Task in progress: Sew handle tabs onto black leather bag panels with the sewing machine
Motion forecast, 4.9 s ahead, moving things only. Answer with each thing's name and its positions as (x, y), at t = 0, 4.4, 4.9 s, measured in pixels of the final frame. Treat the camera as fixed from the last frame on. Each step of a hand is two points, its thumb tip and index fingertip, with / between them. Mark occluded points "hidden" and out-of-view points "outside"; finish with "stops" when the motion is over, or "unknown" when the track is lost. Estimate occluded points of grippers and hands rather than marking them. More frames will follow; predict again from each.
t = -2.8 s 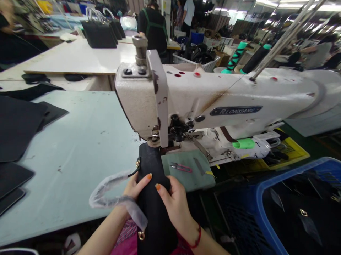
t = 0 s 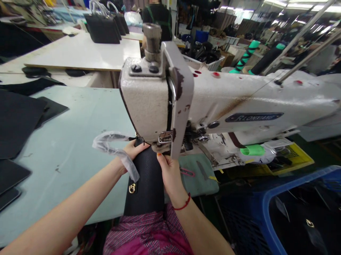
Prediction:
black leather bag panel with plastic-wrapped handle: (147, 176) (136, 155) (134, 155)
right hand: (159, 153)/(159, 167) (151, 153)/(147, 163) (150, 154)/(148, 163)

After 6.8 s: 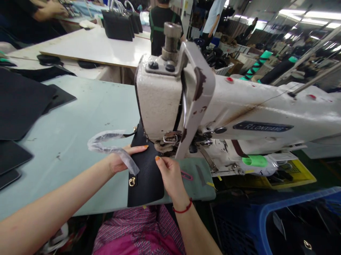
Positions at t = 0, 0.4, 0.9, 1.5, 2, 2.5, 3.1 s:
left hand: (147, 149)/(150, 146) (147, 147)/(151, 146) (147, 147)/(152, 144) (150, 154)/(151, 147) (154, 158)/(153, 151) stops
right hand: (157, 157)/(159, 171) (157, 154)/(162, 168) (157, 154)/(160, 168) (162, 157)/(163, 166) (167, 152)/(169, 161) (169, 152)/(170, 161) (168, 151)/(168, 156)

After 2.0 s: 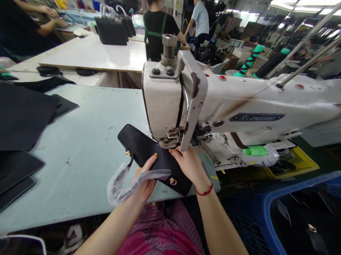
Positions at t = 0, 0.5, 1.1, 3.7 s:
left hand: (159, 156)/(157, 150) (158, 156)/(158, 150) (158, 154)/(157, 149) (160, 171)/(154, 187)
right hand: (171, 150)/(173, 157) (172, 149)/(175, 157) (172, 149)/(172, 153) (166, 170)/(164, 181)

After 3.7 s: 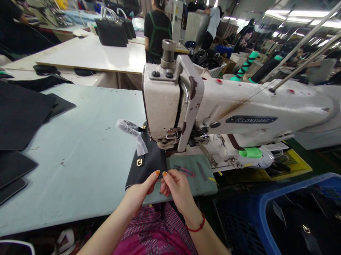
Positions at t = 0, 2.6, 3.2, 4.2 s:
black leather bag panel with plastic-wrapped handle: (148, 157) hidden (130, 161) (121, 168)
right hand: (163, 172)/(162, 183) (174, 166)/(171, 172) (156, 156)/(162, 169) (162, 155)/(169, 166)

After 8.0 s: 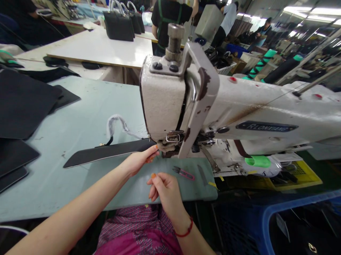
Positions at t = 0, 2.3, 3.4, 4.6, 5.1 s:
black leather bag panel with plastic-wrapped handle: (113, 151) (138, 211) (160, 202) hidden hidden
left hand: (159, 148)/(157, 155) (163, 149)/(165, 144) (163, 144)/(165, 145) unknown
right hand: (153, 173)/(147, 185) (157, 156)/(161, 170) (162, 155)/(170, 167) unknown

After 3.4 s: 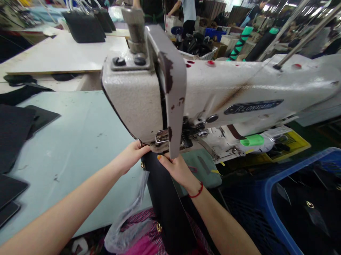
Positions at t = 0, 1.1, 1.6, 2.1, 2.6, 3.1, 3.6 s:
black leather bag panel with plastic-wrapped handle: (166, 202) hidden hidden (134, 228) (155, 211) (150, 217) (148, 228)

